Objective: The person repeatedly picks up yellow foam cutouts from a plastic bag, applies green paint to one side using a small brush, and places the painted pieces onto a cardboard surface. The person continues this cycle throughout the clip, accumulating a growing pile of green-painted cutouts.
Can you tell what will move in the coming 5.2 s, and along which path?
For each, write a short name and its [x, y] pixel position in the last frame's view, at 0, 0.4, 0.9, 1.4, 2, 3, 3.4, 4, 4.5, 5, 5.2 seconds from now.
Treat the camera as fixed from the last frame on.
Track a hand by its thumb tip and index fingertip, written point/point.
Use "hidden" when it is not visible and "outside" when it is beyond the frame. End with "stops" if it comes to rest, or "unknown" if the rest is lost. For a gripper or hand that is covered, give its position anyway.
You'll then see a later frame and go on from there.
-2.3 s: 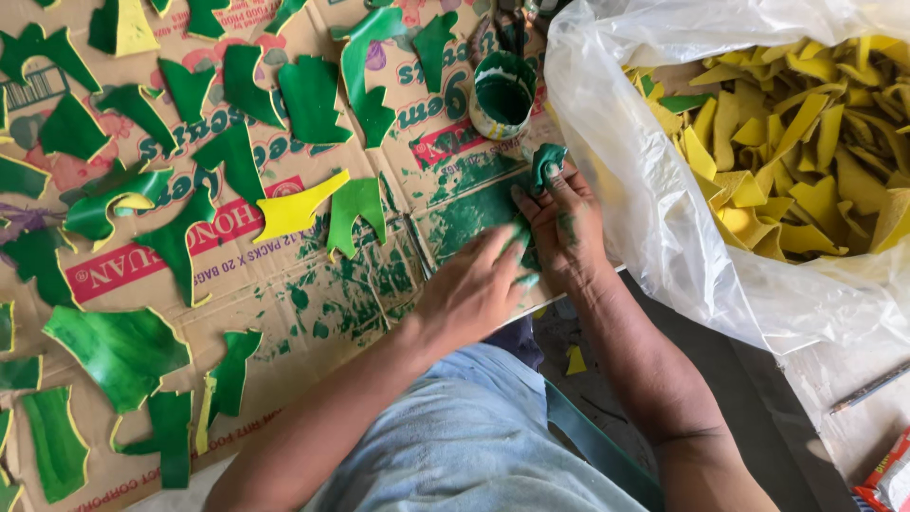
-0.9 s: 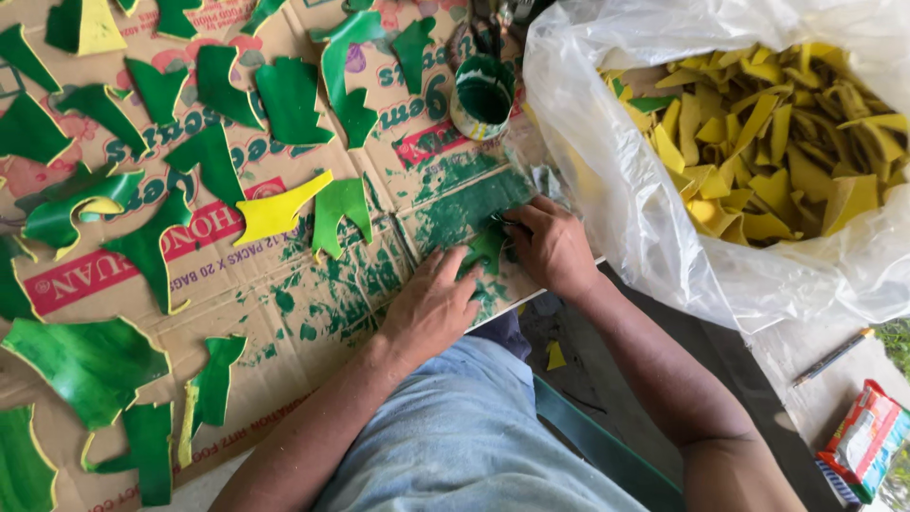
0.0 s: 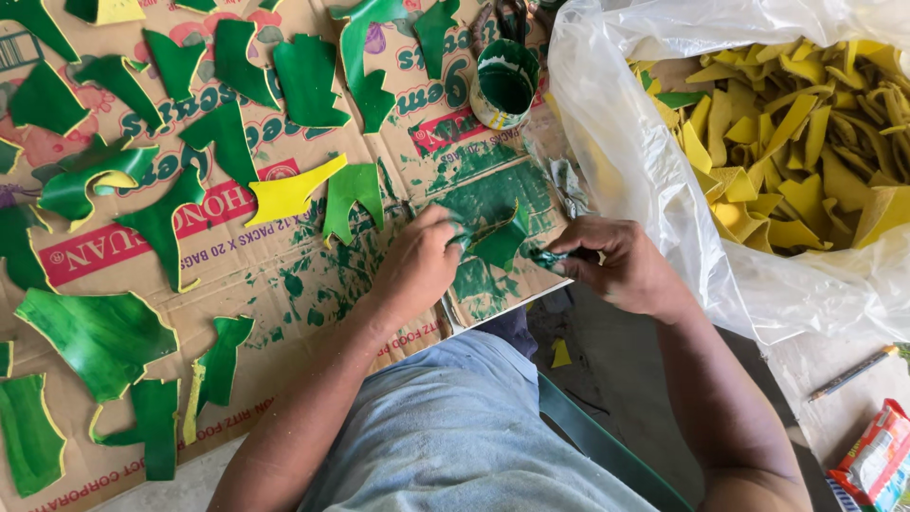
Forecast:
small green paint-soaked rag: [546, 257] [501, 219] [449, 264] [523, 304] [478, 214] [518, 308] [547, 281] [549, 260] [559, 215] [551, 209] [544, 216]
dark green flared foam cutout: [499, 242] [479, 254] [476, 231] [469, 251] [467, 248] [470, 243] [475, 252] [482, 256] [326, 238] outside outside
left hand: [458, 245]/[459, 234] [450, 260]/[442, 258] [421, 261]/[427, 243] [429, 273]/[427, 245] [430, 272]/[423, 253] [427, 264]/[433, 247] [472, 218]/[463, 219] [487, 231]/[476, 234] [294, 220]/[295, 199] outside outside
right hand: [554, 272]/[547, 260] [507, 228]/[504, 212] [468, 281]/[454, 268] [529, 308]/[513, 300] [493, 227]/[481, 211] [532, 312]/[521, 304] [561, 291]/[547, 276] [564, 267]/[550, 257] [572, 217]/[564, 206] [550, 210]/[546, 201] [544, 213]/[543, 203]

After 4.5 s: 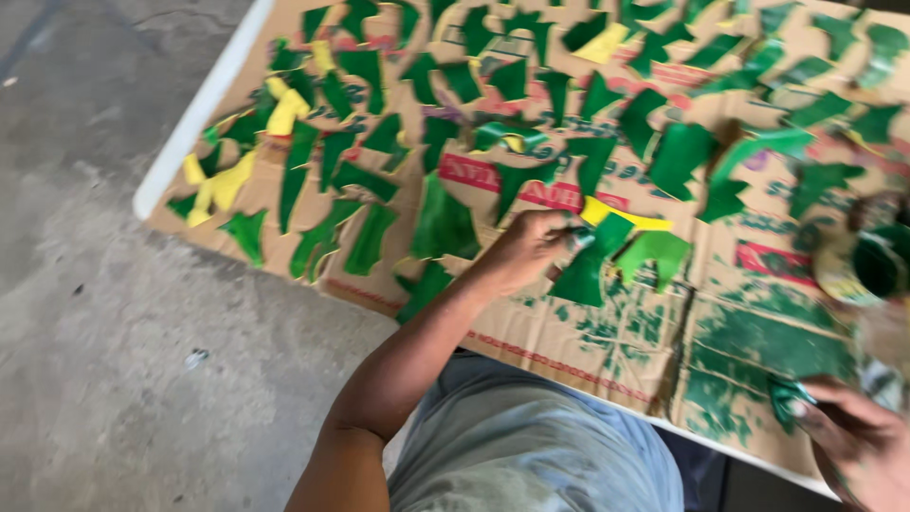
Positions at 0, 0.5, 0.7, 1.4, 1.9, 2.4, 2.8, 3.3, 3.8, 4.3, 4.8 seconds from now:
small green paint-soaked rag: [786, 400] [781, 388] [770, 388] [766, 377] [734, 341] [783, 370] outside [909, 336] [787, 291] stops
dark green flared foam cutout: [587, 266] [262, 183] [248, 180] [257, 184] [257, 184] [257, 184] hidden hidden hidden hidden hidden
light green two-pronged foam cutout: [654, 255] [654, 255] [654, 255] [654, 255] [654, 255] [670, 268] [738, 303] [767, 344] [750, 346] [767, 377] [738, 353]
yellow tapered foam cutout: [614, 215] [614, 215] [614, 215] [614, 215] [614, 215] [594, 218] [645, 217] [659, 234] stops
left hand: [581, 239]/[590, 227] [242, 176]/[246, 161] [232, 168]/[231, 154] [237, 158]/[232, 150] [443, 158]/[445, 134] [652, 247]/[678, 242] [719, 301]/[711, 280] [758, 309]/[780, 275] [730, 439]/[748, 393] [757, 384]/[763, 352] [719, 456]/[725, 414]
right hand: [801, 411]/[799, 395] [779, 388]/[781, 377] [772, 385]/[778, 376] [778, 391]/[777, 374] [745, 358]/[744, 342] [791, 387]/[791, 372] outside [903, 344]/outside [797, 298]/[796, 289] stops

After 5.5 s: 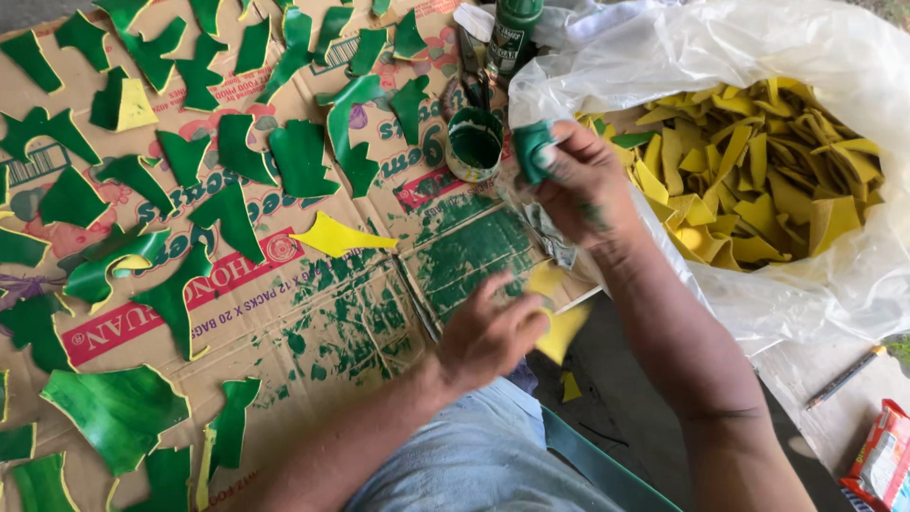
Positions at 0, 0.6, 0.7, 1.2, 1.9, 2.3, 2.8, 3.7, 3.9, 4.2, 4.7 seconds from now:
small green paint-soaked rag: [533, 149] [532, 206] [520, 211] [450, 276] [449, 279] [491, 353] [463, 246] [459, 304] [427, 238] [444, 235] [478, 290]
light green two-pronged foam cutout: [555, 310] [470, 271] [465, 261] [455, 255] [464, 293] [464, 273] [455, 274] [453, 267] [450, 274] [455, 267] [458, 269]
left hand: [536, 329]/[534, 329] [445, 277]/[434, 234] [453, 297]/[434, 264] [462, 314]/[423, 252] [430, 294]/[430, 265] [448, 317]/[431, 266] [456, 327]/[421, 253] [459, 325]/[416, 248] [459, 328]/[416, 251] [456, 326]/[416, 251] [450, 341]/[420, 264]
right hand: [551, 157]/[546, 147] [540, 210]/[536, 196] [526, 225]/[522, 206] [458, 277]/[450, 263] [469, 288]/[455, 277] [501, 357]/[489, 350] [468, 247]/[460, 238] [480, 312]/[465, 301] [442, 246]/[427, 235] [459, 244]/[448, 233] [490, 296]/[478, 287]

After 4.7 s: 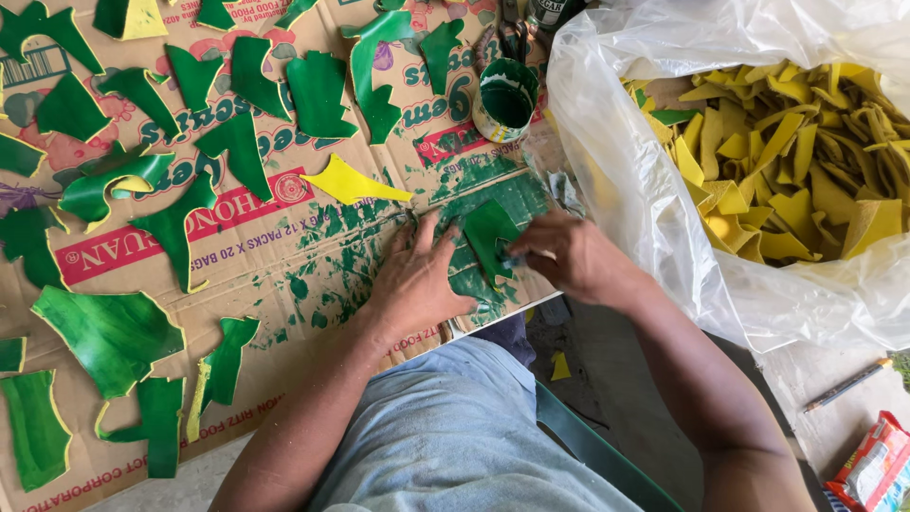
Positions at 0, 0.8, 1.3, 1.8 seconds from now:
small green paint-soaked rag: [510, 257] [540, 307] [595, 271] [607, 251]
light green two-pronged foam cutout: [489, 233] [488, 243] [511, 258] [501, 255]
left hand: [473, 306]/[449, 224] [446, 251]/[450, 239] [475, 257]/[468, 255] [477, 273]/[466, 270]
right hand: [522, 266]/[510, 255] [553, 313]/[544, 305] [612, 276]/[597, 258] [619, 256]/[608, 240]

